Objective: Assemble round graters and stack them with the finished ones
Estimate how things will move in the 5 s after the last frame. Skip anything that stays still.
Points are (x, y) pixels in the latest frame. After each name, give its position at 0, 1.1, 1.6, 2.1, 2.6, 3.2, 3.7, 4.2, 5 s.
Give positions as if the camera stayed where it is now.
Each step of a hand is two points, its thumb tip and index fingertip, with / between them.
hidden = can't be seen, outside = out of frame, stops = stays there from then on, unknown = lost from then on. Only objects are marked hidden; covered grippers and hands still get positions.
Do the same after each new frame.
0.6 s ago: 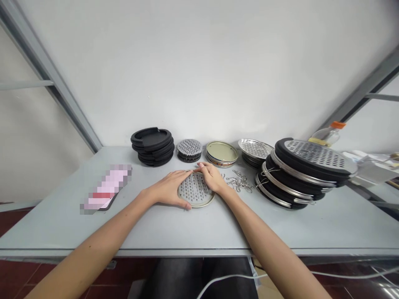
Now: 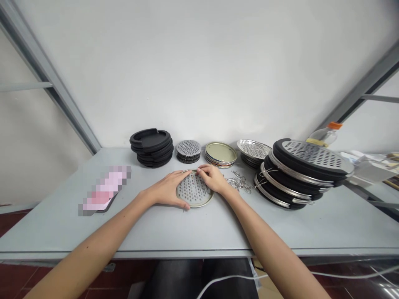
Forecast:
gold-rimmed round tray with perforated disc: (195, 189) (196, 193) (196, 193) (197, 193) (197, 193) (196, 191) (196, 181) stops
left hand: (187, 210)/(193, 170) (187, 214)/(195, 172) (188, 215)/(196, 172) (187, 216)/(195, 171) (187, 215)/(194, 172) (189, 213)/(194, 173) (190, 196)/(192, 169) (188, 191)/(190, 170) (189, 191)/(192, 173)
right hand: (198, 170)/(196, 177) (200, 178)/(197, 179) (200, 177)/(198, 180) (201, 177)/(199, 181) (202, 177)/(199, 181) (199, 175)/(197, 176) (200, 172)/(199, 169) (205, 165)/(203, 160) (228, 159)/(238, 156)

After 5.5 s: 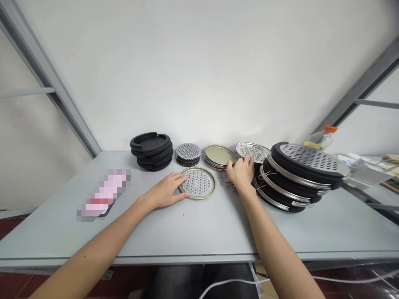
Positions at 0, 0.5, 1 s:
right hand: (231, 162)/(238, 160) (235, 160)/(238, 156) (238, 158)/(240, 152)

